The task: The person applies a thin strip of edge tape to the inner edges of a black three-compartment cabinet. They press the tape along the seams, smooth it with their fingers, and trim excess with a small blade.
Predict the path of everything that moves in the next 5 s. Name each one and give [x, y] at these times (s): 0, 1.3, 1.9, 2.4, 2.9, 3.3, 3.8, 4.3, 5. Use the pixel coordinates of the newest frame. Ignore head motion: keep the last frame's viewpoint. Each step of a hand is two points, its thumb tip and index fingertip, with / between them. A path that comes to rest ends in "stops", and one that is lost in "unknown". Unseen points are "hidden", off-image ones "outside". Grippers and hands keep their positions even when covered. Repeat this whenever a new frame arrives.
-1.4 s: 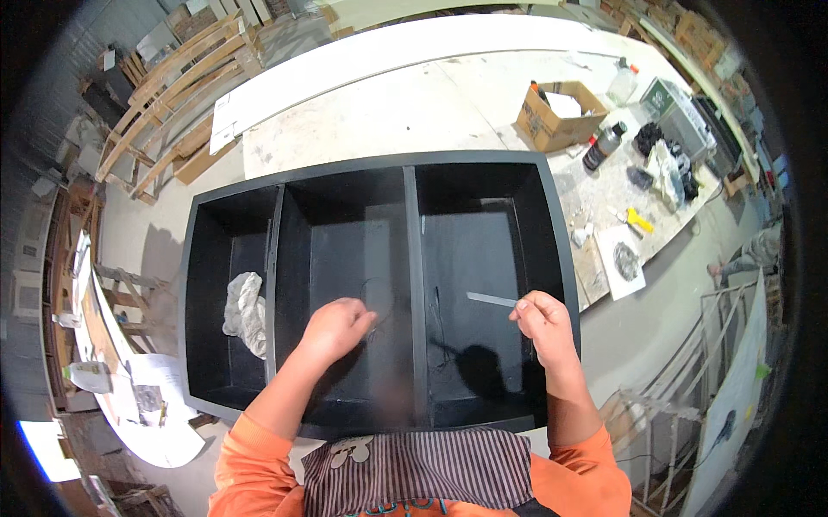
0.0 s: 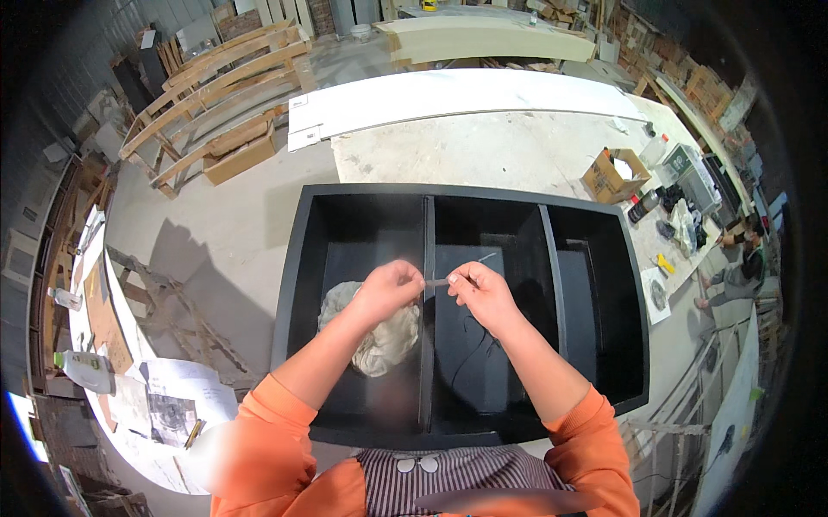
thin metal blade: [437, 282] [435, 213] [434, 233] [433, 252] [432, 270] [432, 280] [431, 295] [432, 309] [432, 330]
left hand: [424, 283]/[418, 286] [423, 212]/[422, 215] [423, 232]/[421, 235] [421, 251]/[420, 253] [421, 269]/[419, 272] [420, 279]/[417, 282] [419, 293]/[416, 295] [420, 308]/[417, 309] [419, 327]/[415, 329]
right hand: [449, 279]/[449, 283] [440, 214]/[445, 217] [441, 232]/[445, 231] [441, 250]/[444, 247] [441, 269]/[446, 268] [441, 280]/[446, 279] [441, 294]/[445, 292] [441, 308]/[445, 307] [442, 327]/[445, 323]

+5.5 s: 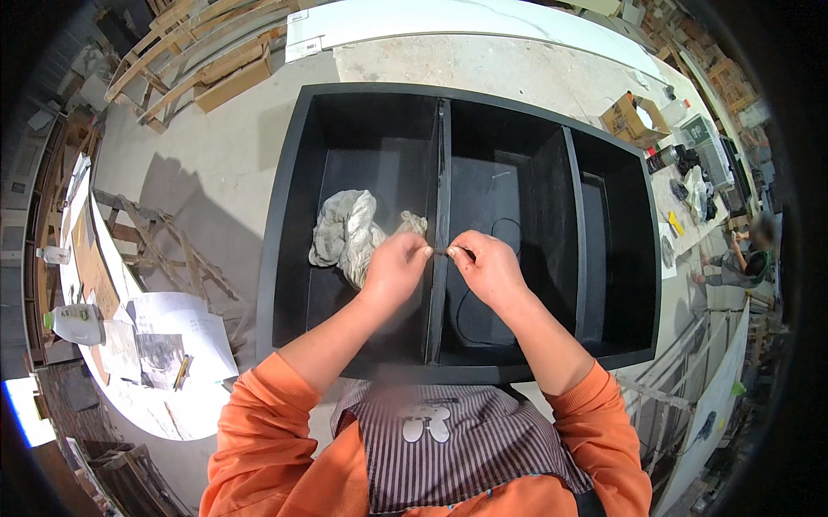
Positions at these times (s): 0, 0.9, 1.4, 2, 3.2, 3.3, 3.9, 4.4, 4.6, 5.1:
thin metal blade: [441, 251] [440, 281] [439, 301] [437, 323] [434, 355] [434, 356] [430, 360] [487, 286] [494, 277] [496, 279]
left hand: [426, 249]/[421, 250] [426, 279]/[420, 277] [424, 299]/[417, 298] [423, 322]/[416, 320] [421, 355]/[414, 352] [421, 356]/[415, 352] [413, 346]/[410, 343] [383, 293]/[370, 293] [437, 379]/[454, 361] [400, 251]/[392, 218]
right hand: [453, 250]/[457, 247] [452, 282]/[457, 279] [450, 301]/[456, 297] [449, 323]/[454, 320] [447, 354]/[453, 352] [446, 357]/[452, 352] [443, 361]/[448, 357] [496, 301]/[501, 298] stops

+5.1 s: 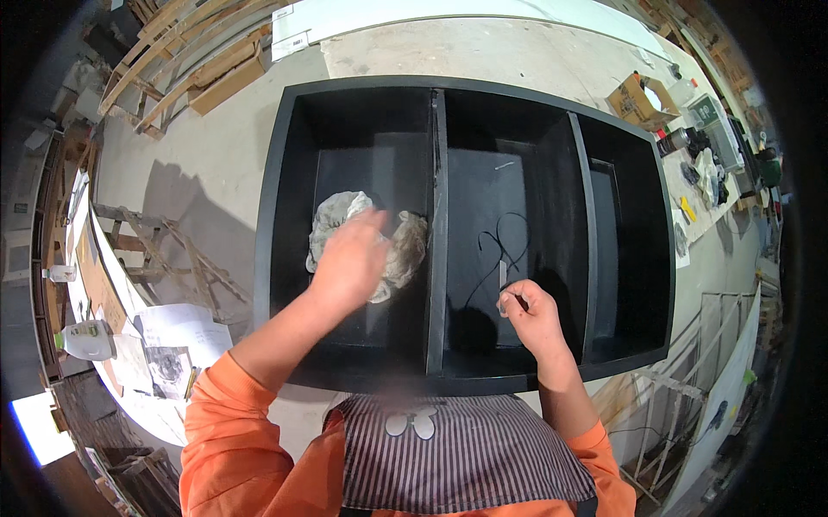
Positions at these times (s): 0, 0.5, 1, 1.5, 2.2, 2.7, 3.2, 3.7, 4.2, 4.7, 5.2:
thin metal blade: [502, 279] [502, 288] [517, 271] [514, 154] [448, 120] [442, 119] [440, 116] [441, 116] [442, 107] [447, 104] [473, 127]
left hand: [398, 257]/[389, 221] [465, 199]/[451, 146] [411, 144]/[404, 142] [404, 119]/[402, 118] [432, 118]/[431, 130] [433, 117]/[431, 127] [428, 114]/[427, 123] [426, 114]/[428, 125] [429, 107]/[431, 113] [426, 106]/[429, 116] [424, 102]/[432, 83]
right hand: [502, 296]/[504, 298] [503, 305]/[504, 308] [518, 290]/[517, 288] [531, 166]/[533, 156] [470, 122]/[465, 114] [465, 121]/[457, 113] [463, 121]/[454, 112] [464, 119]/[456, 111] [463, 116]/[455, 106] [475, 108]/[469, 97] [477, 134]/[477, 131]

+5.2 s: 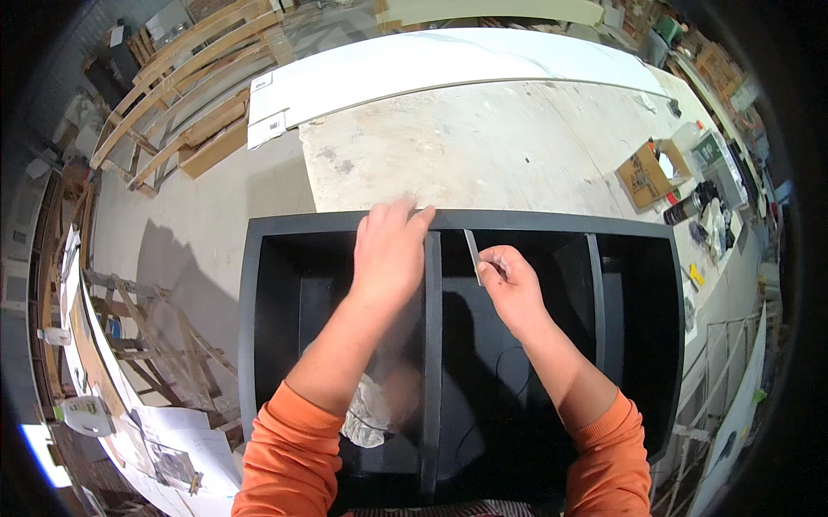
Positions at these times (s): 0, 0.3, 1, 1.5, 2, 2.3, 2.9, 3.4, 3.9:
thin metal blade: [474, 255] [452, 247] [424, 245] [421, 242] [422, 287] [425, 325] [423, 419] [423, 476] [418, 491]
left hand: [415, 232]/[424, 208] [377, 264]/[381, 250] [431, 239]/[418, 236] [424, 232]/[409, 239] [427, 288]/[412, 292] [426, 325]/[409, 328] [423, 425]/[407, 425] [421, 488]/[408, 488] [414, 515]/outside
right hand: [478, 265]/[478, 258] [453, 259]/[453, 251] [422, 250]/[421, 245] [421, 252]/[423, 247] [425, 293]/[425, 288] [427, 329]/[428, 323] [424, 419]/[424, 414] [424, 477]/[423, 470] [422, 495]/[423, 488]

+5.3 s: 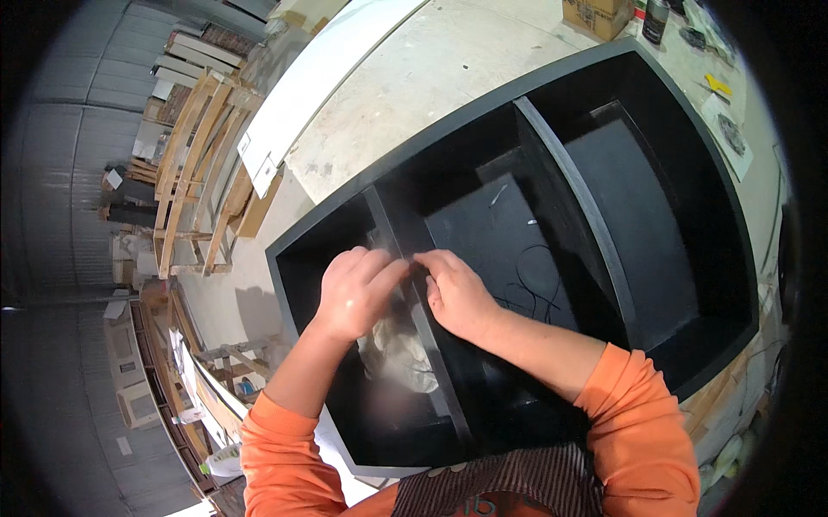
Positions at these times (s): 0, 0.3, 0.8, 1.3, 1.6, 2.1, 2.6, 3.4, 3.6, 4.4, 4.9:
thin metal blade: [410, 261] [399, 244] [379, 195] [384, 178] [323, 231] [391, 202] [403, 199] [412, 206] [424, 232] [479, 365] [499, 423]
left hand: [395, 282]/[405, 264] [381, 263]/[391, 247] [359, 206]/[371, 195] [357, 193]/[352, 187] [302, 244]/[310, 244] [379, 218]/[385, 216] [408, 206]/[408, 206] [418, 218]/[418, 217] [426, 241]/[427, 241] [479, 365]/[475, 364] [502, 417]/[499, 413]
right hand: [435, 280]/[420, 258] [429, 272]/[409, 239] [401, 226]/[391, 195] [434, 187]/[432, 163] [415, 206]/[403, 190] [396, 203]/[399, 199] [389, 192]/[402, 184] [398, 199]/[412, 191] [412, 226]/[424, 218] [475, 365]/[486, 360] [492, 433]/[496, 432]

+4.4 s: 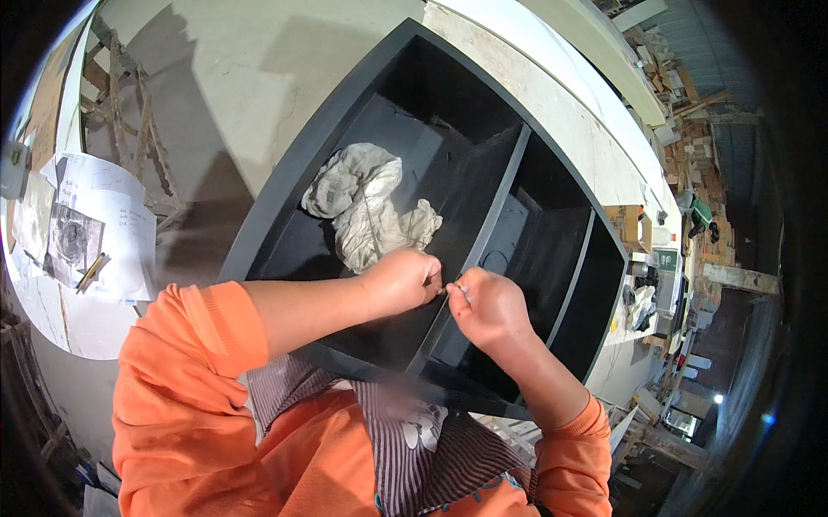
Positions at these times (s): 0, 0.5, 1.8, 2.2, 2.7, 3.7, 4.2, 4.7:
thin metal blade: [446, 290] [418, 351] [498, 190] [514, 156] [521, 147] [517, 161] [523, 324] [493, 371]
left hand: [437, 289]/[428, 285] [404, 348]/[401, 343] [474, 190]/[475, 180] [502, 160]/[501, 157] [512, 149]/[510, 150] [478, 123]/[477, 124] [488, 132]/[497, 117] [481, 116]/[482, 106]
right hand: [454, 288]/[468, 291] [422, 356]/[436, 357] [517, 211]/[519, 204] [528, 164]/[524, 154] [536, 151]/[533, 143] [541, 167]/[543, 162] [521, 324]/[523, 322] [505, 383]/[504, 383]

